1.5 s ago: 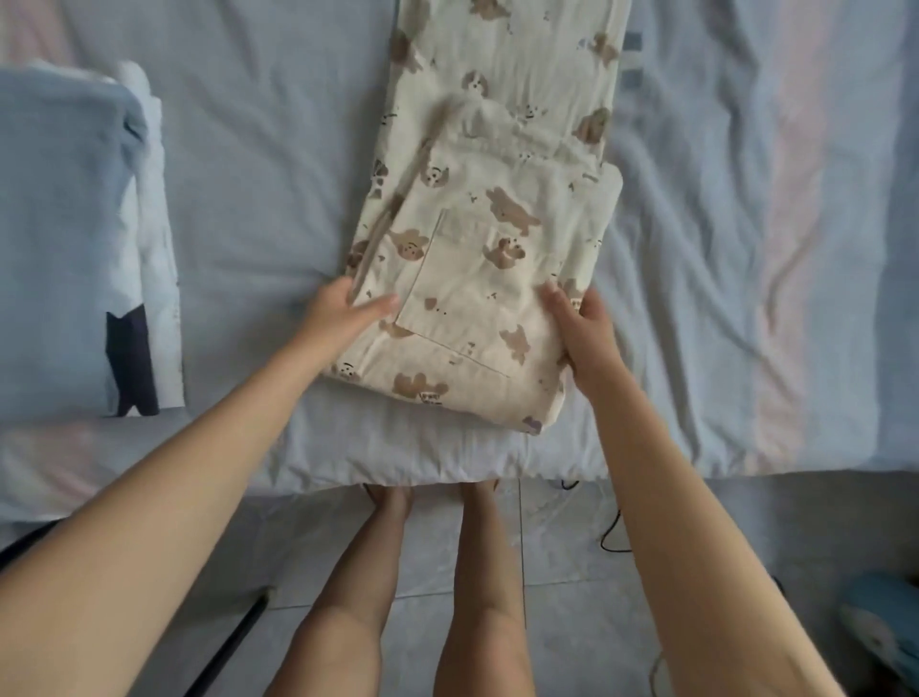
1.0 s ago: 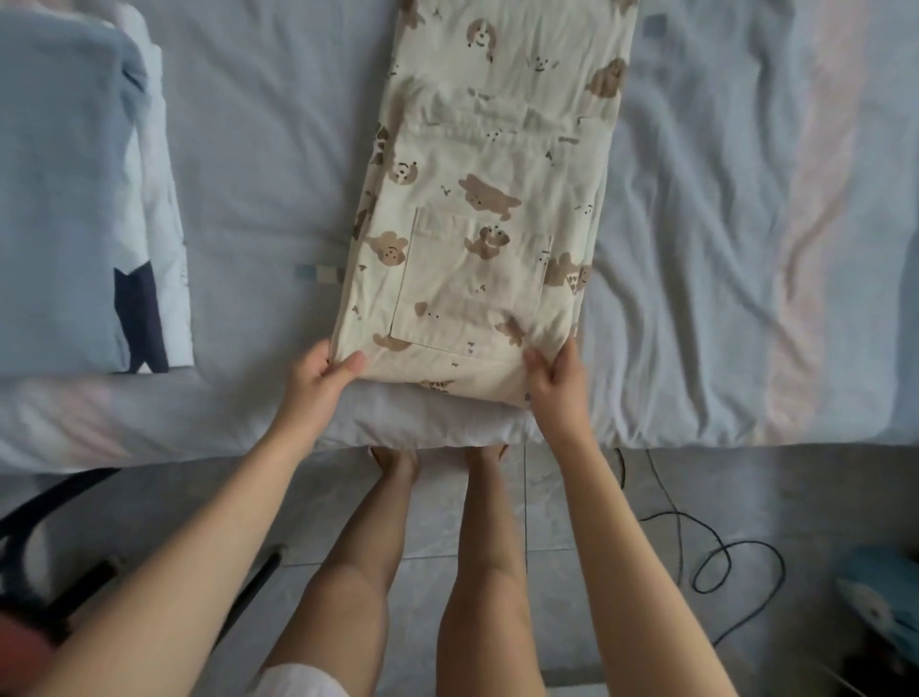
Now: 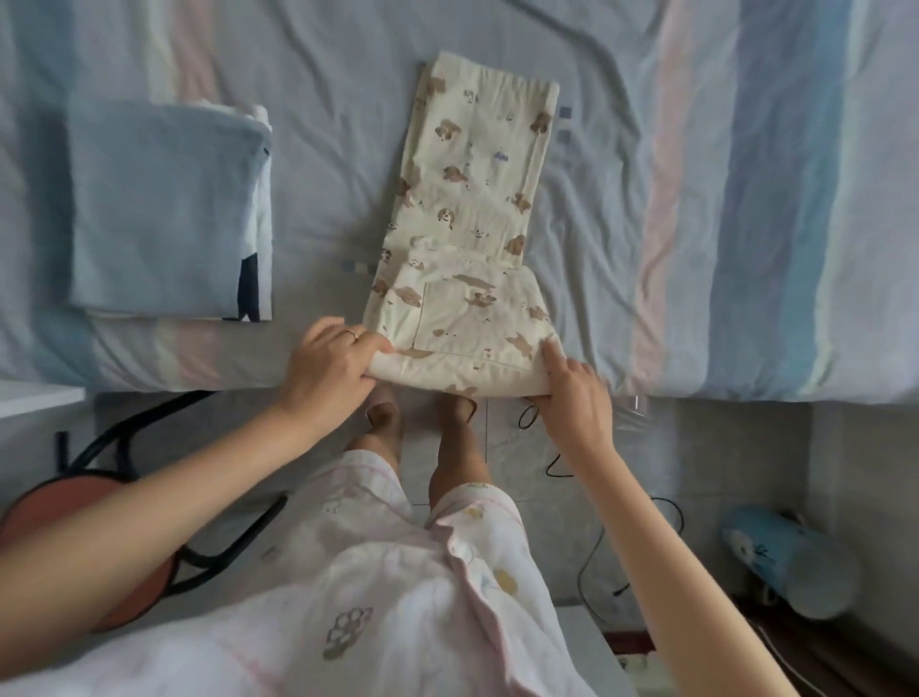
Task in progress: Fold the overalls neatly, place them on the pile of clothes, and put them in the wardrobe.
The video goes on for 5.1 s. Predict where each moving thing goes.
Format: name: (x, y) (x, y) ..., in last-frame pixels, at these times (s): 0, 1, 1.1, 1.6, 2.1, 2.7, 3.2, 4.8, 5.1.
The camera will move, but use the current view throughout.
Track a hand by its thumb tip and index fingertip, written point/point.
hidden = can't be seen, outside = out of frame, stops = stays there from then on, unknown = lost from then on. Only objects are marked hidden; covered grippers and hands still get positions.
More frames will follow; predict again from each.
cream animal-print overalls: (467, 244) (447, 289) (449, 292) (454, 274) (409, 246) (128, 194) (107, 199) hidden hidden
left hand: (360, 376)/(377, 354) (422, 235)/(407, 225) (419, 272)/(413, 260) (420, 260)/(391, 251) (357, 232)/(343, 232) (56, 205)/(90, 251) (76, 204)/(107, 226) unknown
right hand: (544, 386)/(552, 338) (501, 258)/(521, 257) (506, 273)/(533, 268) (500, 258)/(522, 261) (461, 262)/(462, 253) (211, 199)/(236, 183) (188, 209)/(229, 207) unknown

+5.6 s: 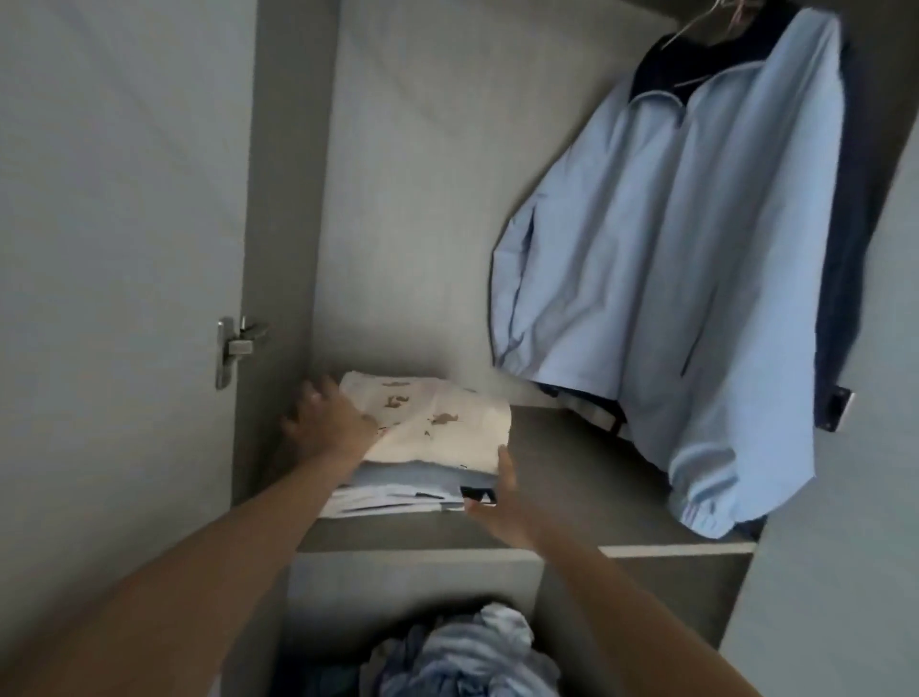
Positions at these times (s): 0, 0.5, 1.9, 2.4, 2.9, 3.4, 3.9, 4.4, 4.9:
cream animal-print overalls: (428, 417) (407, 422) (376, 391) stops
pile of folded blue and white clothes: (409, 489) (330, 493) (362, 449) stops
white wardrobe door with black handle, right-hinged: (854, 532) (854, 532) (854, 532) outside outside (779, 437) (778, 416) (804, 393) (815, 390)
left hand: (370, 426)/(328, 384) (452, 478)/(471, 416) (769, 691)/(781, 657) outside outside (633, 483)/(630, 384) (577, 456)/(579, 369) (582, 475)/(613, 375) unknown
right hand: (464, 496)/(502, 449) (472, 501)/(504, 482) outside outside outside (636, 524)/(636, 509) (606, 581)/(589, 526) outside unknown

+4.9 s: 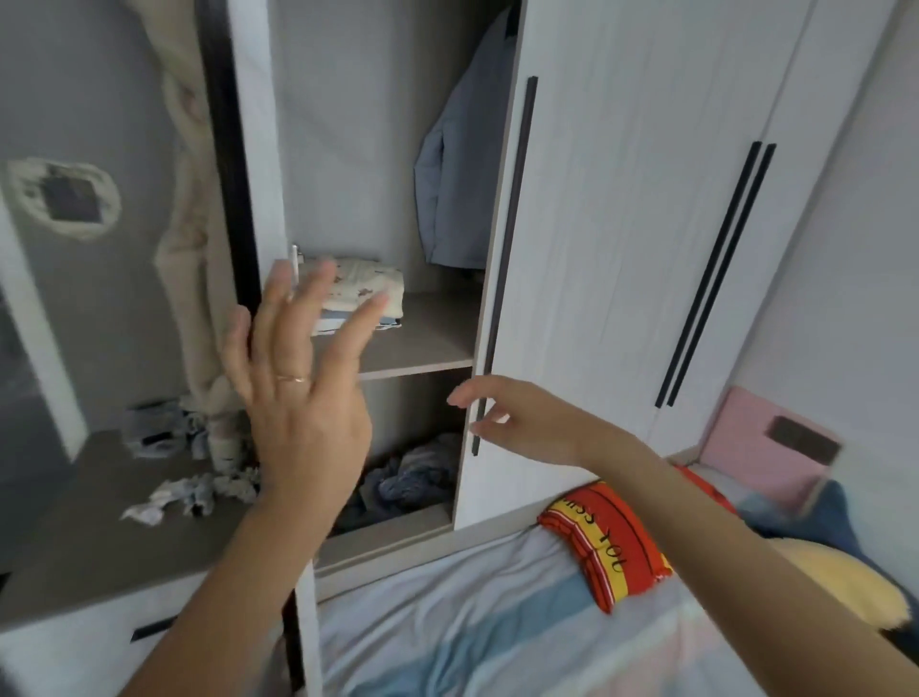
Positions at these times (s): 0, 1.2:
white wardrobe door with black handle, left-hinged: (251, 216) (388, 223)
left hand: (323, 342)/(359, 289) (490, 292)/(497, 287)
right hand: (472, 424)/(449, 402) (531, 354)/(519, 352)

